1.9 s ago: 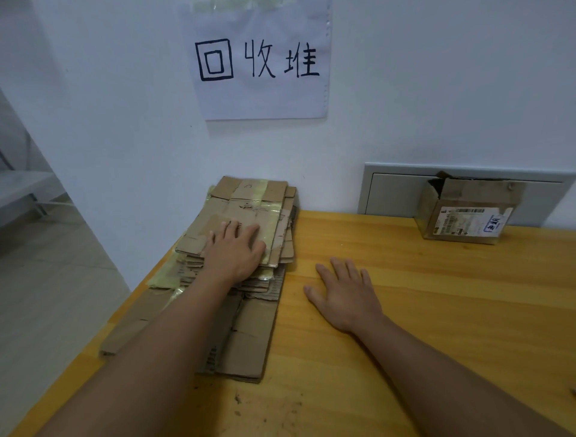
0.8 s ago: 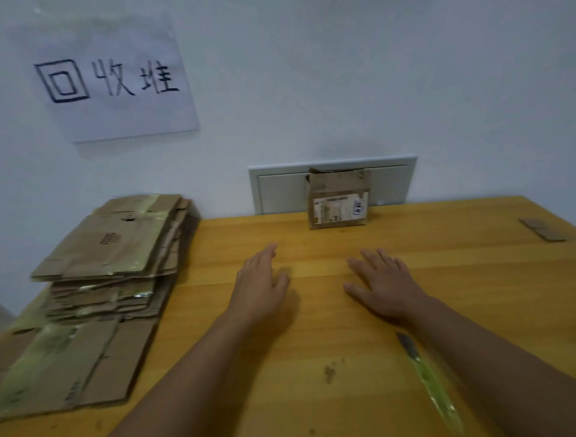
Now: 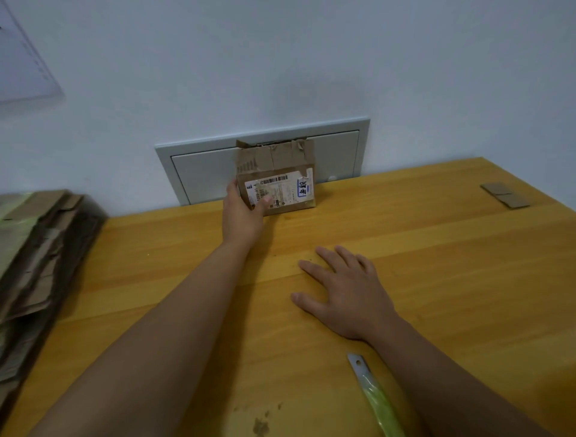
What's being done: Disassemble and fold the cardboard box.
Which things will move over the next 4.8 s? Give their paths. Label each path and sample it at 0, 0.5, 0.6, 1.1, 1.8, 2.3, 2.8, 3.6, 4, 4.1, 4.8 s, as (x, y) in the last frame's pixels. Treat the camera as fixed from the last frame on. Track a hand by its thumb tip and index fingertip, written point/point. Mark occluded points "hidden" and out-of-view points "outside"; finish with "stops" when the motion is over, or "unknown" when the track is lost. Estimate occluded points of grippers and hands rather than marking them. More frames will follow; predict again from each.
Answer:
small cardboard box with shipping label: (277, 178) (261, 187) (252, 196) (192, 310) outside outside outside outside outside outside outside
yellow-green utility knife: (376, 398) (376, 398) (376, 398) (376, 398) (376, 398) (376, 398) (376, 398) (376, 398) (376, 398) (375, 394) (364, 362)
left hand: (267, 196)/(240, 178) (245, 207)/(224, 192) (233, 220)/(210, 203) (172, 345)/(144, 318) outside outside outside outside outside/(169, 426) outside/(180, 408) outside/(203, 374)
right hand: (296, 293)/(301, 257) (300, 292)/(303, 259) (302, 287)/(305, 259) (261, 380)/(275, 284) outside outside outside outside outside outside/(332, 436) (362, 388)/(337, 368)

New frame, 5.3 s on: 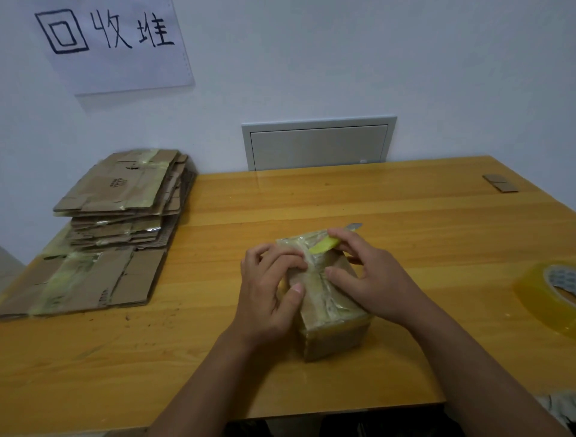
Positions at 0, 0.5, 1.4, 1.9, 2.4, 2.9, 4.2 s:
small cardboard box with shipping label: (324, 299) (329, 289) (323, 290) (330, 289) (325, 288) (320, 270) (317, 269)
yellow-green utility knife: (331, 241) (336, 225) (320, 243) (321, 226) (332, 248) (330, 225) (334, 233)
left hand: (298, 276)/(304, 262) (313, 279)/(303, 252) (310, 280)/(304, 252) (315, 286)/(304, 252) (317, 283)/(305, 254) (317, 272)/(307, 250) (342, 298)/(305, 255)
right hand: (324, 268)/(325, 226) (328, 228)/(323, 210) (316, 248)/(312, 237) (316, 224)/(311, 223) (327, 249)/(318, 244) (320, 230)/(319, 239) (326, 237)/(318, 239)

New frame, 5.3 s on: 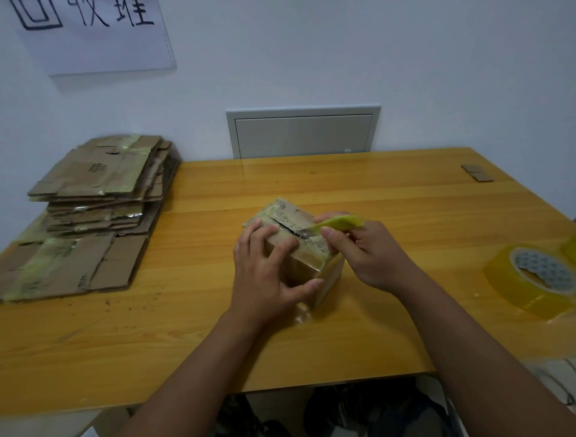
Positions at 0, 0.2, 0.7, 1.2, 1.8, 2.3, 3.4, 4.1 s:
small cardboard box with shipping label: (299, 252) (297, 252) (297, 251) (300, 250) (300, 248) (309, 256) (307, 264) (309, 261)
yellow-green utility knife: (335, 225) (332, 229) (353, 243) (385, 245) (368, 253) (386, 250) (378, 239) (370, 217)
left hand: (319, 276)/(293, 242) (319, 276)/(293, 243) (319, 276)/(292, 245) (319, 275)/(293, 242) (311, 258)/(292, 233) (315, 239)/(337, 213) (327, 235)/(338, 219) (329, 233)/(339, 219)
right hand: (324, 229)/(312, 228) (326, 233)/(314, 228) (346, 246)/(334, 241) (382, 244)/(374, 262) (356, 253)/(353, 228) (374, 245)/(368, 229) (376, 234)/(375, 224) (367, 217)/(364, 206)

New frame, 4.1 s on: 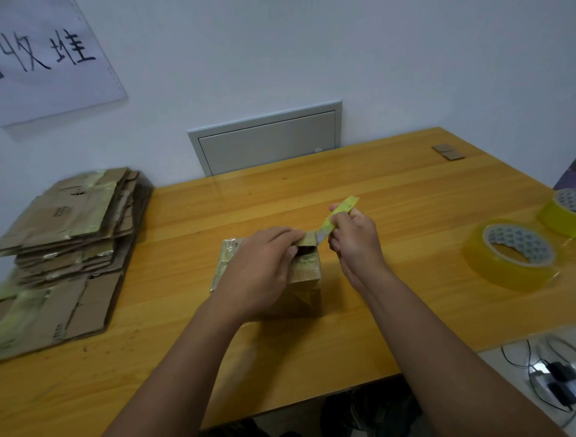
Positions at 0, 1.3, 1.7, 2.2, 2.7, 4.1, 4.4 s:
small cardboard box with shipping label: (277, 276) (280, 269) (243, 292) (257, 264) stops
yellow-green utility knife: (337, 218) (333, 230) (333, 249) (315, 232) (312, 228) (304, 222) (314, 221)
left hand: (292, 244)/(302, 227) (277, 245)/(261, 243) (279, 266)/(244, 228) (249, 267)/(276, 229) (288, 271)/(279, 242) (287, 271)/(276, 240) (287, 271)/(275, 238)
right hand: (334, 219)/(329, 208) (325, 235)/(316, 220) (322, 251)/(319, 239) (303, 239)/(301, 228) (302, 230)/(301, 225) (307, 219)/(293, 225) (319, 218)/(306, 225)

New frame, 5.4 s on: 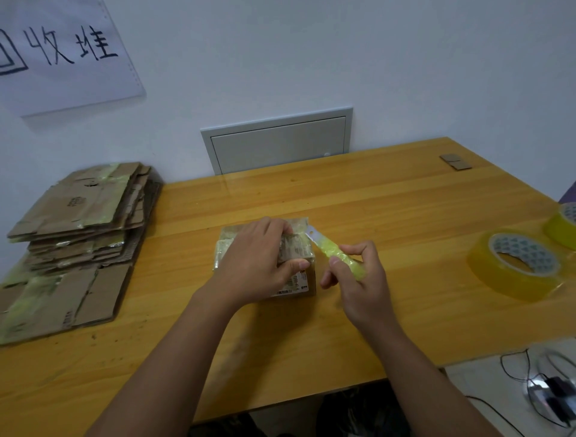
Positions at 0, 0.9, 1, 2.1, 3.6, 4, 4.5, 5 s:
yellow-green utility knife: (336, 252) (362, 267) (363, 249) (330, 239) (331, 201) (346, 175) (343, 234) (353, 266)
left hand: (309, 260)/(291, 232) (304, 266)/(289, 234) (298, 260)/(288, 237) (284, 238)/(289, 210) (281, 234)/(288, 218) (283, 237)/(291, 223) (282, 232)/(265, 216) (279, 256)/(291, 213)
right hand: (333, 258)/(338, 254) (364, 269)/(363, 261) (365, 257)/(366, 242) (328, 246)/(331, 227) (330, 190)/(329, 203) (340, 172)/(343, 169) (337, 237)/(333, 225) (347, 263)/(342, 262)

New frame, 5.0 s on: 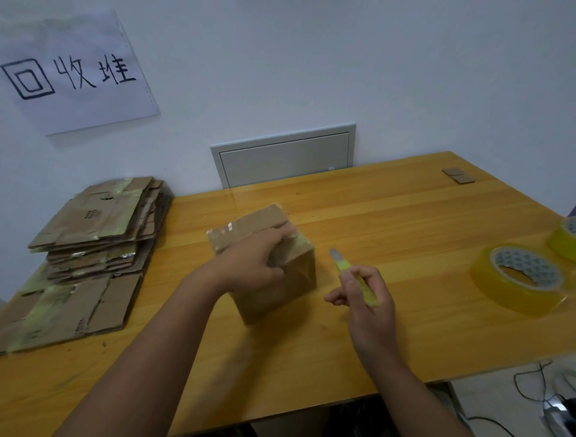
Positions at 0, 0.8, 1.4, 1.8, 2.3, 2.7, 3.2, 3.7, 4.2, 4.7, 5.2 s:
small cardboard box with shipping label: (267, 263) (274, 254) (275, 254) (275, 253) (272, 251) (273, 252) (272, 249) (273, 248) (267, 248) (253, 255) (267, 265)
yellow-green utility knife: (354, 278) (335, 248) (343, 267) (339, 268) (358, 255) (317, 249) (347, 238) (345, 276) hidden hidden hidden
left hand: (283, 268)/(295, 226) (301, 274)/(297, 243) (300, 275)/(297, 244) (301, 271)/(296, 239) (297, 298)/(287, 272) (276, 275)/(278, 259) (277, 266)/(275, 264) (279, 268)/(267, 248) (282, 283)/(244, 230) (246, 261)/(206, 232) (223, 287)/(223, 252)
right hand: (347, 275)/(343, 274) (330, 247)/(330, 243) (339, 265)/(338, 259) (331, 266)/(330, 261) (350, 257)/(346, 236) (305, 262)/(304, 241) (352, 231)/(340, 220) (345, 280)/(349, 267) (271, 247)/(307, 200) (279, 244)/(300, 197) (300, 269)/(303, 228)

